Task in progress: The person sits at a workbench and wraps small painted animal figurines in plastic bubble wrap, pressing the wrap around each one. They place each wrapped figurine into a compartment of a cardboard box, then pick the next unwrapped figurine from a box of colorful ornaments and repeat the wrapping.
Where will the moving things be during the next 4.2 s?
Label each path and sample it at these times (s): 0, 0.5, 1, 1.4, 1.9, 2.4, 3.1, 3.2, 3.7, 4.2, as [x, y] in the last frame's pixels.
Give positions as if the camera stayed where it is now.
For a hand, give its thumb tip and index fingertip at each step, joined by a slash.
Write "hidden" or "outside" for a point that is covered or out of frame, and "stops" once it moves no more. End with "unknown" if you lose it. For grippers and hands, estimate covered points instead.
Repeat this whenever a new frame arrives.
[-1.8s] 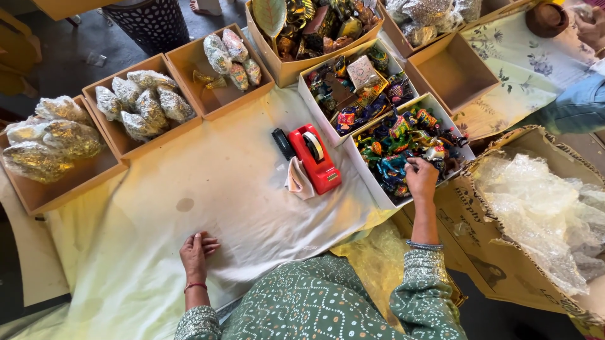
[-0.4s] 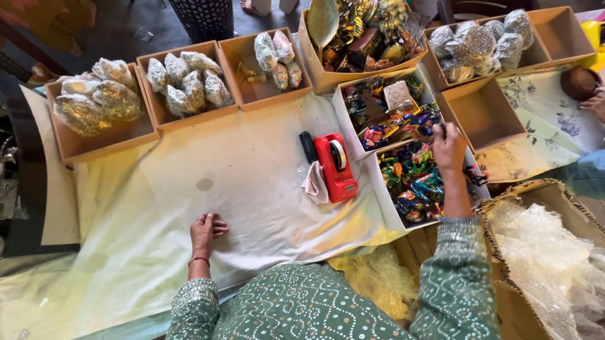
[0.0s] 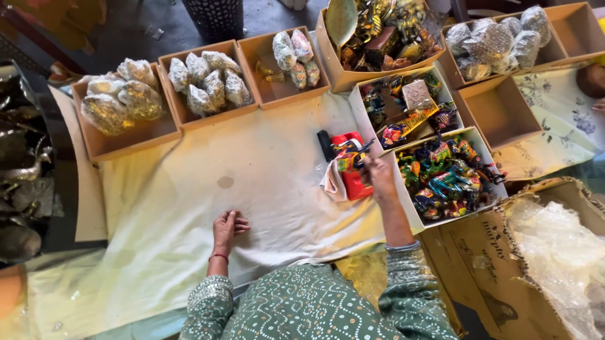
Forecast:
dark blue painted camel figurine: [352, 158] [316, 196] [265, 197] [258, 193] [262, 193] [259, 196] stops
flat brown ornament: [391, 104] [391, 104] [391, 104] [391, 104] [391, 104] [391, 104] [443, 99] [446, 85] hidden hidden
left hand: [233, 211]/[240, 212] [228, 220]/[234, 220] [236, 217]/[241, 217] [247, 206]/[245, 203] [247, 208]/[247, 202] [242, 206]/[244, 203] [240, 204]/[241, 202] [240, 205]/[241, 202] [243, 199]/[242, 199] [253, 196]/[247, 194]
right hand: [366, 157]/[364, 166] [327, 199]/[325, 204] [275, 206]/[275, 211] [266, 201]/[265, 207] [296, 192]/[295, 188] [370, 119]/[386, 100] [455, 99]/[455, 97] [459, 96]/[460, 94] [371, 104]/[370, 99] [407, 107]/[408, 101]

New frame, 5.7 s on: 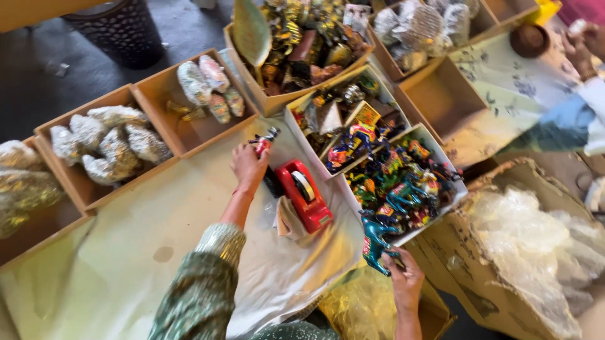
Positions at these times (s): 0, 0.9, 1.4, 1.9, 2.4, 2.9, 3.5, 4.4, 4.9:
teal painted camel figurine: [376, 243] [308, 240] [225, 257] [221, 232] [223, 228] [223, 228] [224, 229] [221, 239] [219, 256]
white wiping cloth: [288, 220] [288, 220] [288, 220] [284, 216] [194, 244] [198, 250] [199, 250] [242, 228] [223, 226]
left hand: [268, 152]/[256, 151] [276, 223]/[282, 213] [202, 244]/[199, 246] [202, 250]/[199, 243] [212, 253]/[205, 245] [212, 253]/[205, 246] [212, 253]/[205, 246] [206, 254]/[200, 246] [211, 267]/[206, 261]
right hand: [386, 255]/[389, 248] [324, 252]/[323, 244] [242, 266]/[234, 265] [285, 230]/[277, 219] [199, 260]/[191, 245] [203, 263]/[199, 251] [207, 261]/[202, 251] [242, 236]/[247, 232] [228, 235]/[224, 226]

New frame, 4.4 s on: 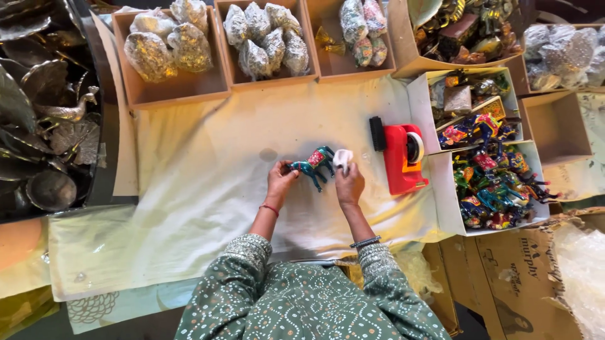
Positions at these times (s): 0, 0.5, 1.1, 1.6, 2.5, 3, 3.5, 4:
teal painted camel figurine: [315, 162] [325, 170] [340, 169] [327, 165] [315, 146] [317, 150] [316, 154] [326, 153]
white wiping cloth: [342, 159] [336, 145] [349, 162] [336, 167] [305, 139] [327, 161] [315, 134] [326, 141]
left hand: [297, 170]/[293, 162] [318, 176]/[319, 168] [322, 167]/[329, 160] [318, 158]/[321, 148] [310, 144]/[307, 129] [312, 146]/[310, 135] [317, 160]/[315, 145] [327, 165]/[320, 153]
right hand: [339, 166]/[345, 164] [337, 156]/[337, 147] [352, 163]/[352, 159] [338, 167]/[337, 162] [319, 140]/[312, 145] [326, 164]/[330, 162] [314, 142]/[318, 132] [339, 145]/[327, 141]

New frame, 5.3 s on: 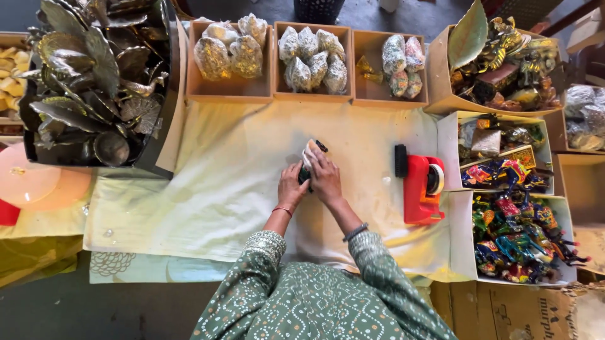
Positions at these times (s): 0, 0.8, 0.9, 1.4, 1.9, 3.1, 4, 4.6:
white wiping cloth: [310, 153] [316, 156] [319, 159] [325, 160] [299, 165] [325, 166] [296, 165] [328, 182]
right hand: [310, 168]/[307, 153] [314, 173]/[315, 160] [319, 170]/[319, 160] [327, 163]/[326, 154] [305, 181]/[300, 165] [330, 180]/[323, 171] [304, 180]/[292, 168] [333, 188]/[330, 179]

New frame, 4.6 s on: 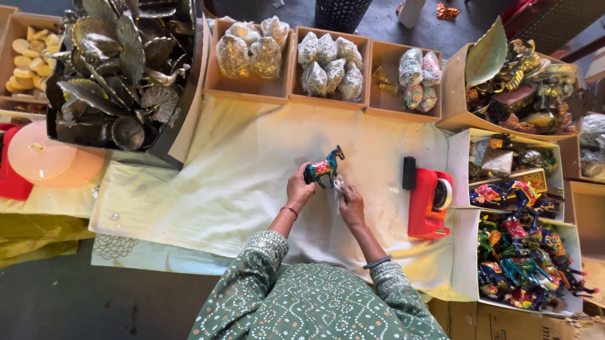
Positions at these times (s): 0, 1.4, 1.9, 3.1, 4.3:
white wiping cloth: [338, 186] [350, 177] [313, 179] [338, 175] [341, 170]
left hand: [318, 183]/[310, 164] [321, 179]/[308, 169] [304, 178]/[317, 177] [311, 172]/[312, 175] [305, 175]/[308, 173]
right hand: [343, 192]/[341, 183] [345, 184]/[353, 178] [318, 192]/[314, 180] [346, 176]/[347, 165] [345, 168]/[348, 157]

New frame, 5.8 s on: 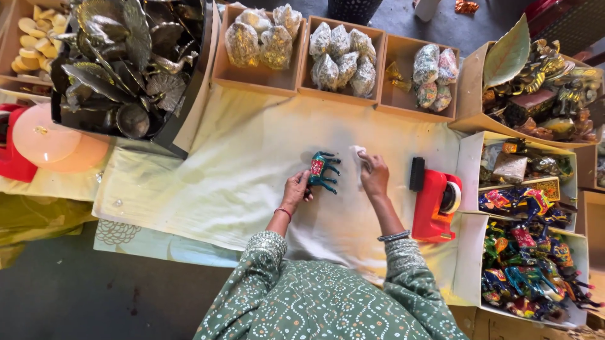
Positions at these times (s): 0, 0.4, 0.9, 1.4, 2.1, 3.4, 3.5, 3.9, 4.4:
white wiping cloth: [359, 158] [315, 171] [309, 165] [305, 181] [327, 186] [341, 178] [348, 184] [306, 181] [305, 174]
left hand: [309, 172]/[314, 173] [300, 168]/[312, 175] [294, 167]/[310, 175] [292, 166]/[310, 174] [311, 174]/[314, 173] [319, 184]/[315, 172] [315, 179]/[314, 173] [290, 166]/[314, 168] [289, 166]/[309, 166]
right hand: [360, 164]/[356, 157] [324, 184]/[320, 170] [308, 178]/[307, 162] [309, 197]/[304, 180] [325, 181]/[327, 173] [337, 177]/[343, 177] [341, 182]/[347, 185] [311, 195]/[309, 179] [300, 177]/[304, 170]

